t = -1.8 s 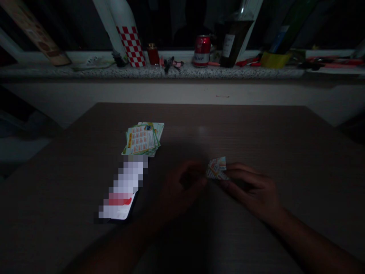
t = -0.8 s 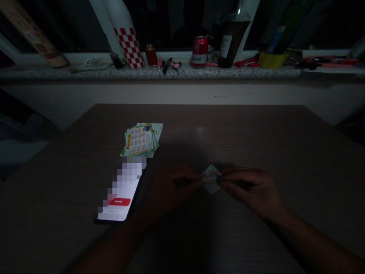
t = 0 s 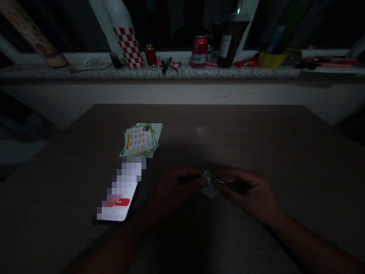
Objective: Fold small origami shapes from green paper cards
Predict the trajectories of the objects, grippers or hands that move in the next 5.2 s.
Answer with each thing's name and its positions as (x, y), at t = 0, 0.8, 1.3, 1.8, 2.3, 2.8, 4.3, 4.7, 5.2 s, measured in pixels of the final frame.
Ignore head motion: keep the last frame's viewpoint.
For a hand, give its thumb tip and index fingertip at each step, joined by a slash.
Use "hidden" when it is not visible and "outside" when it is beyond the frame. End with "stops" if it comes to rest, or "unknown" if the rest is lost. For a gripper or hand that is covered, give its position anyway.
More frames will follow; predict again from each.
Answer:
folded green paper card: (209, 184) (211, 190) (210, 192) (212, 197) (213, 195) (213, 193) (211, 190) (211, 188) (211, 186)
left hand: (207, 182)/(209, 179) (210, 184)/(208, 188) (209, 187)/(208, 190) (211, 189)/(211, 191) (207, 186)/(208, 186) (207, 188)/(207, 187) (207, 185)/(206, 184) (207, 184)/(206, 188) (207, 183)/(203, 194)
right hand: (218, 185)/(215, 178) (213, 190)/(210, 187) (212, 191)/(210, 190) (213, 193)/(212, 197) (214, 187)/(212, 186) (214, 188)/(212, 187) (214, 186)/(212, 187) (214, 189)/(212, 185) (215, 187)/(214, 190)

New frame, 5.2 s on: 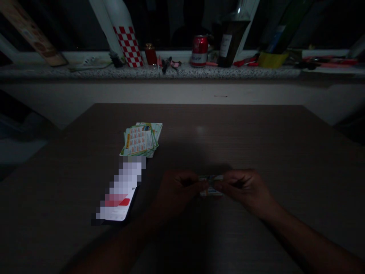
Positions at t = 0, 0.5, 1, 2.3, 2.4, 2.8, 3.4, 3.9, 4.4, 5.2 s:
folded green paper card: (211, 186) (212, 181) (210, 176) (210, 176) (209, 176) (210, 180) (210, 183) (211, 190) (210, 189) (215, 183)
left hand: (208, 183)/(203, 194) (210, 186)/(204, 196) (209, 182)/(203, 190) (211, 186)/(211, 181) (210, 186)/(209, 183) (210, 187)/(206, 192) (208, 186)/(207, 188) (210, 186)/(209, 187) (207, 182)/(208, 184) (208, 191)/(210, 179)
right hand: (215, 187)/(214, 190) (214, 187)/(218, 193) (215, 184)/(217, 189) (212, 187)/(210, 188) (212, 188)/(211, 190) (212, 189)/(211, 192) (214, 186)/(214, 189) (215, 185)/(212, 186) (214, 186)/(211, 182) (223, 175)/(221, 174)

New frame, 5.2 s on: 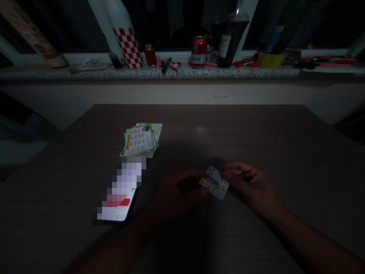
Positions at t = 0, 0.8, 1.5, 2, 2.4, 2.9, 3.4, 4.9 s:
left hand: (208, 190)/(210, 179) (204, 185)/(207, 183) (201, 178)/(204, 179) (204, 179)/(195, 182) (204, 180)/(195, 181) (206, 177)/(207, 182) (204, 179)/(206, 181) (203, 182)/(202, 191)
right hand: (223, 174)/(220, 173) (226, 179)/(222, 183) (221, 178)/(223, 185) (220, 179)/(226, 188) (219, 178)/(234, 188) (212, 187)/(215, 186) (213, 187)/(213, 192) (211, 194)/(210, 193)

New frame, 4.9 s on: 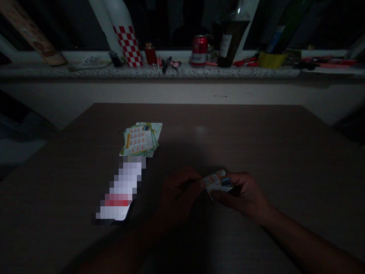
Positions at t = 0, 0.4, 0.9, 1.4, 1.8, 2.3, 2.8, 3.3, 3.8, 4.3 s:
folded green paper card: (217, 183) (217, 179) (217, 176) (211, 180) (212, 177) (213, 176) (212, 175) (213, 176) (211, 186) (213, 184)
left hand: (203, 182)/(203, 191) (201, 179)/(201, 187) (202, 179)/(203, 187) (202, 179)/(205, 179) (206, 188)/(205, 176) (204, 188)/(207, 183) (204, 185)/(209, 182) (204, 180)/(201, 187) (209, 184)/(208, 182) (207, 178)/(209, 182)
right hand: (212, 194)/(210, 193) (211, 190)/(211, 185) (215, 190)/(224, 179) (218, 187)/(215, 177) (224, 182)/(221, 178) (223, 184)/(223, 183) (223, 185)/(224, 186) (221, 180)/(225, 187) (217, 187)/(225, 193) (211, 192)/(212, 197)

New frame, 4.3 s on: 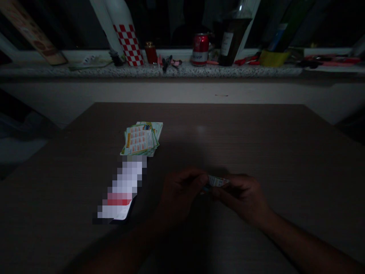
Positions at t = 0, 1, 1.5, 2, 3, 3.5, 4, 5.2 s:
folded green paper card: (214, 183) (216, 190) (221, 195) (216, 181) (213, 175) (214, 182) (217, 186) (219, 194)
left hand: (209, 177)/(211, 182) (211, 184)/(211, 190) (216, 190)/(214, 198) (210, 180)/(211, 184) (206, 174)/(207, 180) (207, 176)/(208, 182) (211, 182)/(209, 189) (213, 183)/(211, 195)
right hand: (212, 192)/(213, 197) (223, 183)/(223, 203) (228, 180)/(229, 204) (218, 185)/(223, 202) (214, 190)/(222, 201) (217, 187)/(214, 194) (217, 187)/(213, 188) (216, 190)/(218, 192)

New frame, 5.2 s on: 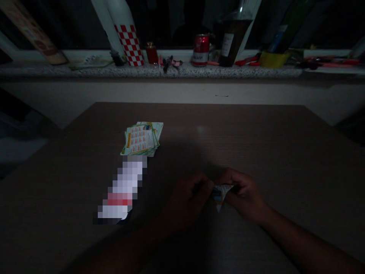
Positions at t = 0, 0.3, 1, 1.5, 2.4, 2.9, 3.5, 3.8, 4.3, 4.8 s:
folded green paper card: (220, 194) (218, 193) (220, 199) (219, 196) (214, 175) (214, 181) (212, 182) (213, 184) (216, 189) (219, 190)
left hand: (213, 183)/(211, 195) (210, 179)/(207, 194) (216, 185)/(215, 203) (212, 180)/(215, 198) (214, 186)/(215, 182) (212, 180)/(213, 180) (208, 179)/(208, 183) (212, 184)/(211, 193) (214, 185)/(211, 205) (214, 185)/(213, 203)
right hand: (217, 191)/(219, 192) (216, 190)/(212, 195) (215, 197)/(220, 207) (216, 194)/(220, 190) (220, 181)/(223, 174) (213, 190)/(214, 182) (216, 185)/(213, 183) (216, 181)/(212, 184) (218, 184)/(222, 204) (221, 183)/(221, 202)

